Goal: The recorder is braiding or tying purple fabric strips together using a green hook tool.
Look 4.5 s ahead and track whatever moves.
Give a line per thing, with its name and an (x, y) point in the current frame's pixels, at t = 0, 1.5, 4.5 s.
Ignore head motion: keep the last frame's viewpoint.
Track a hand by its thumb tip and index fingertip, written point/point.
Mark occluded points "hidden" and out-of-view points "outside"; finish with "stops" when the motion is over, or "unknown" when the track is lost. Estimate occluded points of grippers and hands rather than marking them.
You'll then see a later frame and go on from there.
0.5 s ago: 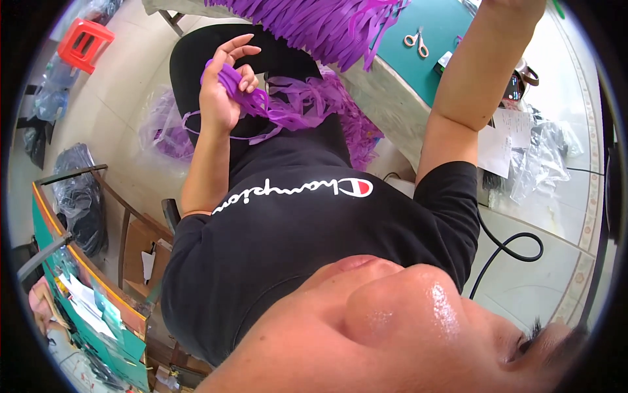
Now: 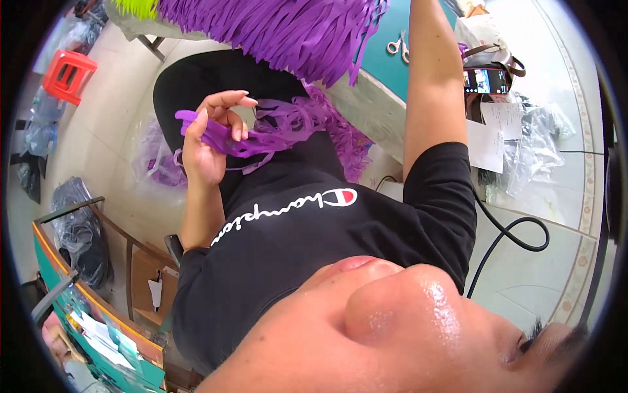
bunch of purple strips: (224, 138) (228, 120) (219, 133)
left hand: (191, 119)/(229, 99) (221, 96)/(242, 89) (203, 103)/(233, 93)
right hand: outside (268, 102)/(289, 95) outside

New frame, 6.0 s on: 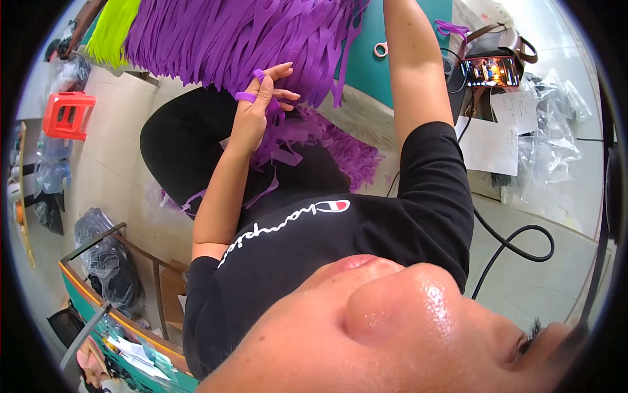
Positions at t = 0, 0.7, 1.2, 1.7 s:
bunch of purple strips: (270, 103) (259, 114) (243, 128) (200, 156)
left hand: (267, 74)/(288, 66) (254, 84)/(276, 76) (236, 95)/(257, 74) (155, 132)/(191, 90)
right hand: outside outside outside (191, 151)/(186, 139)

